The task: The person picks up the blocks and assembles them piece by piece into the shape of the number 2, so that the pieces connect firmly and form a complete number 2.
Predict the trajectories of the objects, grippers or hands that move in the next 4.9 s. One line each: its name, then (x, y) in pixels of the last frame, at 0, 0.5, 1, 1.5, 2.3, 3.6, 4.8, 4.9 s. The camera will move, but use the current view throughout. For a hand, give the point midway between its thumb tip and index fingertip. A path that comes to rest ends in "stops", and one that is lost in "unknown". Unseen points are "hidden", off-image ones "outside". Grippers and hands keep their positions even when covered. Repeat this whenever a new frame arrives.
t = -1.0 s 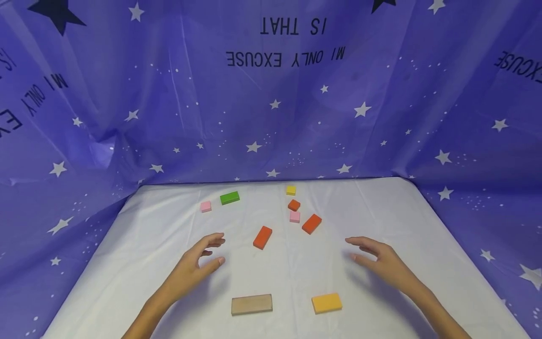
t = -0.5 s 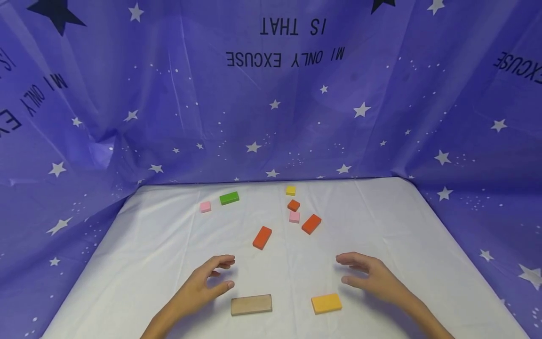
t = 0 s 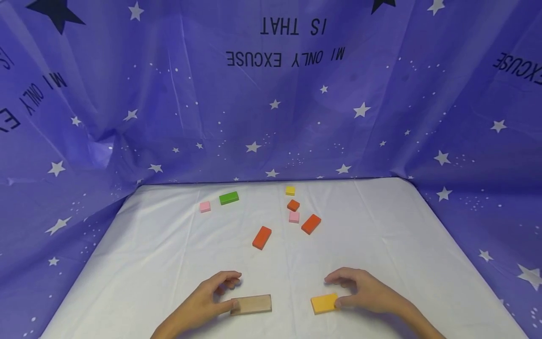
long natural wood block: (251, 304) (251, 304) (252, 303) (251, 303) (257, 292) (263, 269) stops
yellow rectangular block: (325, 303) (325, 303) (326, 303) (326, 303) (326, 303) (326, 302) (317, 286) (316, 284)
left hand: (238, 290) (245, 302) (248, 307) (248, 306) (253, 294) (258, 271) stops
right hand: (330, 295) (329, 302) (328, 304) (328, 306) (328, 305) (328, 306) (319, 289) (318, 287)

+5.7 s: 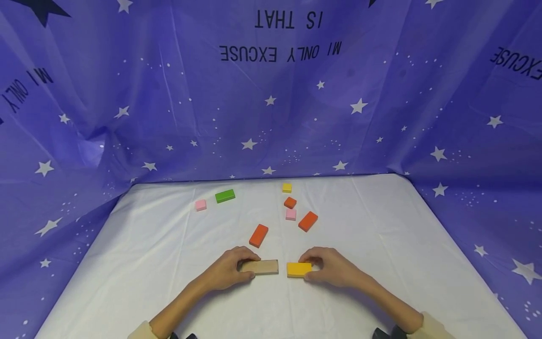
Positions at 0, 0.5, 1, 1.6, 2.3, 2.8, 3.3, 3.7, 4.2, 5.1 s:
yellow rectangular block: (300, 269) (291, 266) stops
left hand: (256, 270) (255, 270) (256, 270) (255, 269) (256, 270) (256, 268) (248, 240) (254, 232) (256, 235) (252, 240)
right hand: (300, 273) (292, 269) (289, 271) (278, 271) stops

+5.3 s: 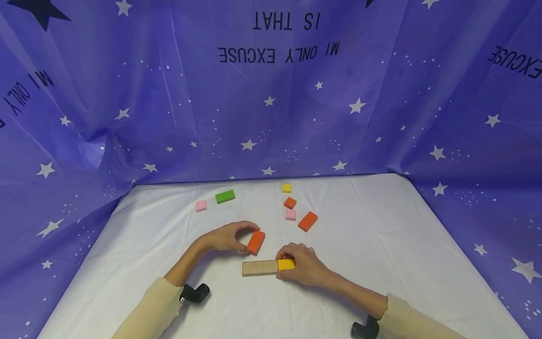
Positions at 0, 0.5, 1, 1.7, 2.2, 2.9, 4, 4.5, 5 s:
left hand: (252, 243) (252, 248) (251, 250) (252, 250) (252, 250) (253, 242) (253, 267) stops

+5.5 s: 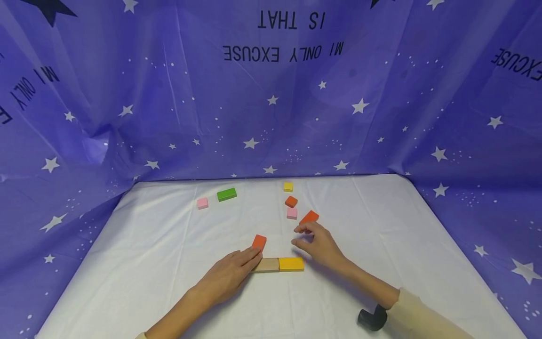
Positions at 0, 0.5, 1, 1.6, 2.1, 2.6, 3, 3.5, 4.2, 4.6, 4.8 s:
red-orange rectangular block: (309, 218) (309, 218) (309, 219) (309, 220) (309, 220) (309, 221) (303, 220) (290, 220) (272, 223) (270, 225) (269, 226)
right hand: (293, 239) (306, 220) (310, 220) (311, 223) (312, 222) (311, 223) (306, 223) (292, 222) (273, 224) (271, 227) (270, 227)

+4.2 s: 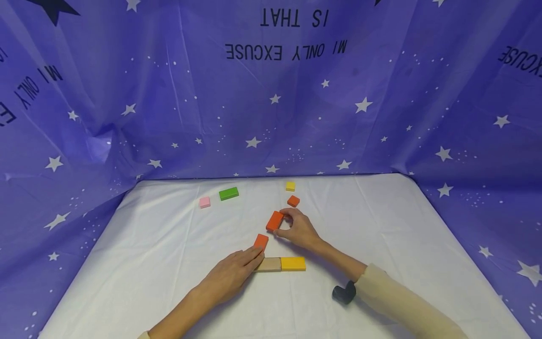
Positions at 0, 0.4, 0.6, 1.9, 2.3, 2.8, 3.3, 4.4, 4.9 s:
right hand: (275, 223) (273, 226) (272, 227) (269, 229) (269, 228) (271, 224) (290, 210) (296, 214) (294, 214)

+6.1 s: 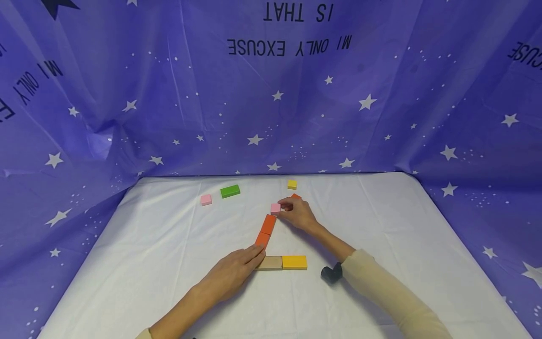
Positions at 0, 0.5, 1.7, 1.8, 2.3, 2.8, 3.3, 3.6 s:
right hand: (275, 210) (274, 210) (275, 212) (275, 212) (275, 212) (275, 212) (279, 208) (285, 201)

